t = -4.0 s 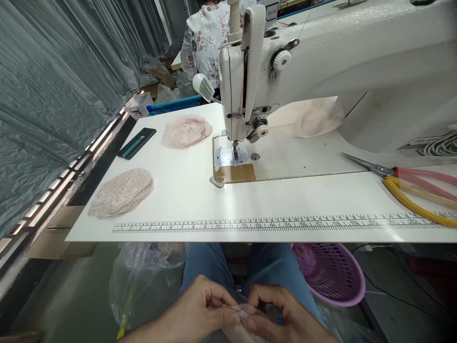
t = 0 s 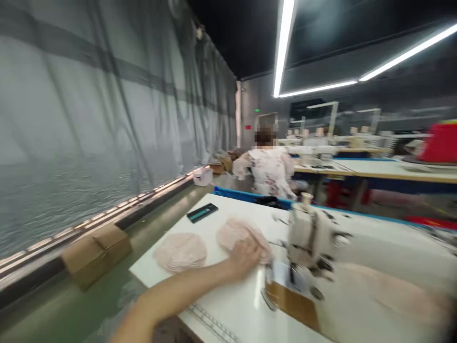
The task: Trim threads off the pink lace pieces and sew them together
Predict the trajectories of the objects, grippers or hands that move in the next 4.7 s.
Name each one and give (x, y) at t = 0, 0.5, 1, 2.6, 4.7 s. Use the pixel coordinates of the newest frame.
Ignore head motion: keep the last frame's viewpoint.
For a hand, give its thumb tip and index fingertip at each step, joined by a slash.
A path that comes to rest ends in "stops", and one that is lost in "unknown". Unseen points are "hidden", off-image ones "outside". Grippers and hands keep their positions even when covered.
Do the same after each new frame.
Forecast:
pink lace piece with mesh lining: (244, 240) (247, 230) stops
pink lace piece: hidden hidden (186, 255) (213, 263) (243, 290)
left hand: (266, 261)/(264, 250) (216, 246)/(221, 240) (189, 253)/(193, 256) (225, 253)/(228, 266) outside

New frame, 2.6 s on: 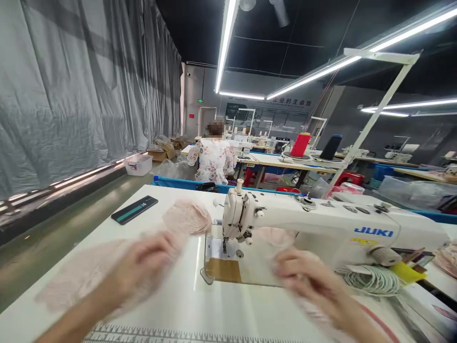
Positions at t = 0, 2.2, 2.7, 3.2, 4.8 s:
pink lace piece: (149, 267) (184, 278) stops
pink lace piece: (307, 295) (268, 288) stops
sheer pink mesh piece: hidden (297, 271) (268, 341) outside hidden
left hand: (164, 252)/(168, 265) (303, 260)/(300, 257) outside outside unknown
right hand: (288, 280)/(279, 272) (342, 258)/(336, 268) (306, 340)/outside (255, 329)/outside (353, 309)/(344, 309)

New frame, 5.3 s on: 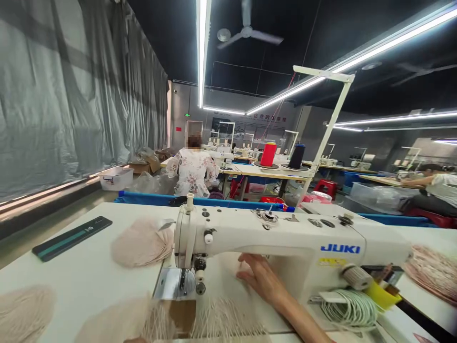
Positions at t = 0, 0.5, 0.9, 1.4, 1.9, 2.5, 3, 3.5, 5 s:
pink lace piece: (225, 326) (225, 326) (225, 326) (225, 326) (225, 326) (225, 326) (225, 326) (225, 326) outside
sheer pink mesh piece: (236, 267) (236, 267) (235, 266) (236, 265) (236, 266) (325, 338) hidden hidden outside
right hand: (243, 275)/(241, 268) (242, 268)/(244, 269) (247, 274)/(243, 272) (245, 270)/(242, 274) (245, 267)/(243, 275) (320, 296)/(306, 295) outside unknown

